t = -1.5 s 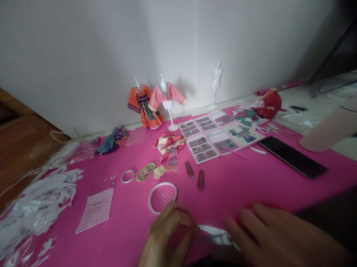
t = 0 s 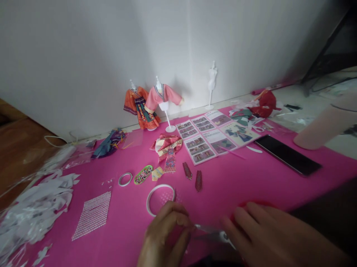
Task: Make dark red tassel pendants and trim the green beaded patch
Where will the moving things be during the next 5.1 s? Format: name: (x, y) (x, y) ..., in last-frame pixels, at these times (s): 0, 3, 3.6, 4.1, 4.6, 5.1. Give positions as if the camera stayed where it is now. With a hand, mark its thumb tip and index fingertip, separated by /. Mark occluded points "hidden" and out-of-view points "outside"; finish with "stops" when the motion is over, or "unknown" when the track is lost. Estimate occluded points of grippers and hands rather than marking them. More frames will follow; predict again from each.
red-handled pliers: (228, 237) (243, 172) stops
small white bead tassel: (197, 226) hidden (215, 192) (206, 180) (196, 182) (196, 190)
right hand: (251, 229)/(236, 238) (216, 216)/(219, 222) (218, 189)/(222, 192) (209, 176)/(211, 180) (199, 178)/(201, 181) (198, 184)/(199, 188)

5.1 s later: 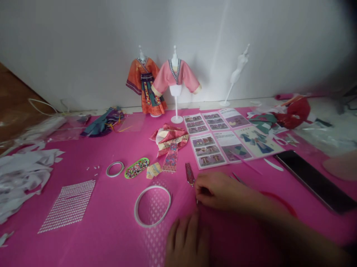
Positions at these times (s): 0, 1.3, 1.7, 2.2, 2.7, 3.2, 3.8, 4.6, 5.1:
left hand: (203, 235)/(205, 227) (212, 253)/(206, 232) (211, 252)/(204, 222) (212, 254)/(203, 224) (213, 248)/(204, 226) (208, 243)/(204, 225) (212, 254)/(203, 226) (212, 254)/(204, 226) (215, 252)/(204, 226)

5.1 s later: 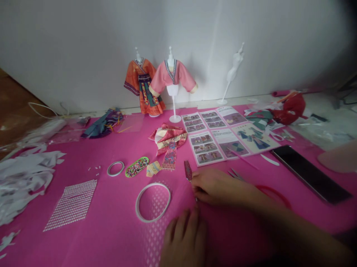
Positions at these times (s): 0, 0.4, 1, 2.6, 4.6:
left hand: (214, 244)/(203, 220) (213, 244)/(203, 220) (212, 244)/(202, 220) (212, 243)/(203, 219) (187, 210)/(192, 209)
right hand: (198, 190)/(199, 195) (198, 190)/(199, 195) (198, 190)/(199, 195) (198, 185)/(198, 189) (203, 183)/(202, 187)

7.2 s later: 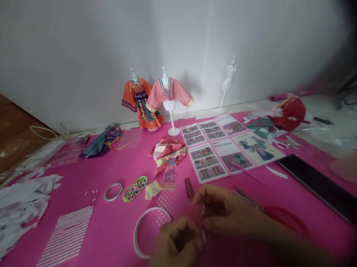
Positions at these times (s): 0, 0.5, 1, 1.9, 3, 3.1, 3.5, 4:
dark red fabric pendant: (206, 213) (206, 213) (208, 213) (209, 212) (207, 220) (206, 221) (204, 225) (200, 228)
small white bead tassel: (204, 237) (204, 235) (203, 235) (204, 235) (199, 227) (199, 227) (198, 225) (196, 223)
left hand: (201, 244)/(195, 248) (200, 247)/(196, 248) (197, 245)/(198, 247) (197, 238)/(195, 247) (195, 234)/(191, 237) (194, 234)/(190, 238) (199, 231)/(193, 233) (193, 228)/(190, 231)
right hand: (201, 233)/(194, 210) (205, 234)/(194, 212) (206, 232)/(196, 213) (200, 228)/(196, 213) (207, 228)/(198, 212) (207, 233)/(196, 215) (205, 226)/(200, 215) (201, 231)/(198, 224)

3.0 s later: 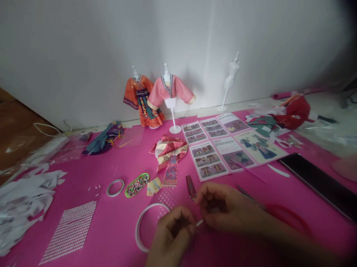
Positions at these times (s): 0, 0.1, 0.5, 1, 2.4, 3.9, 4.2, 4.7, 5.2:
dark red fabric pendant: (208, 216) (206, 217) (205, 220) (201, 224) (202, 229) (203, 240) (205, 244) (206, 250) (206, 250)
small white bead tassel: (200, 222) (200, 223) (199, 221) (196, 219) (198, 217) (203, 230) (204, 235) (204, 239) (205, 239)
left hand: (195, 229)/(191, 232) (195, 229)/(191, 233) (200, 227)/(193, 228) (193, 224)/(190, 226) (202, 229)/(194, 226) (208, 234)/(198, 233) (213, 238)/(197, 237) (208, 241)/(197, 241) (209, 245)/(199, 243)
right hand: (208, 224)/(199, 208) (208, 228)/(197, 211) (206, 222)/(201, 211) (201, 227)/(199, 220) (196, 224)/(205, 222) (203, 234)/(205, 232) (202, 239)/(205, 235) (208, 247)/(208, 236) (209, 246)/(206, 244)

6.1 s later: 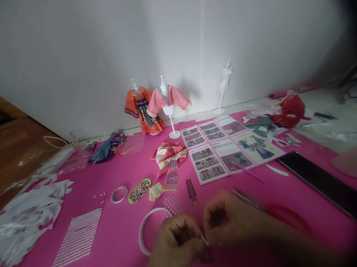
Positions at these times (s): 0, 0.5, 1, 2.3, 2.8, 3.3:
dark red fabric pendant: (205, 252) (205, 255) (201, 245) (203, 230) (202, 226) (201, 224)
small white bead tassel: (205, 240) (205, 244) (199, 233) (200, 224) (199, 221) (198, 219)
left hand: (207, 242)/(201, 241) (204, 249)/(200, 245) (200, 234)/(197, 236) (198, 228)/(196, 233) (195, 223)/(195, 232) (195, 221)/(198, 227)
right hand: (209, 246)/(207, 245) (207, 251)/(208, 244) (204, 251)/(204, 242) (205, 226)/(205, 228) (206, 219)/(205, 217) (200, 221)/(202, 222)

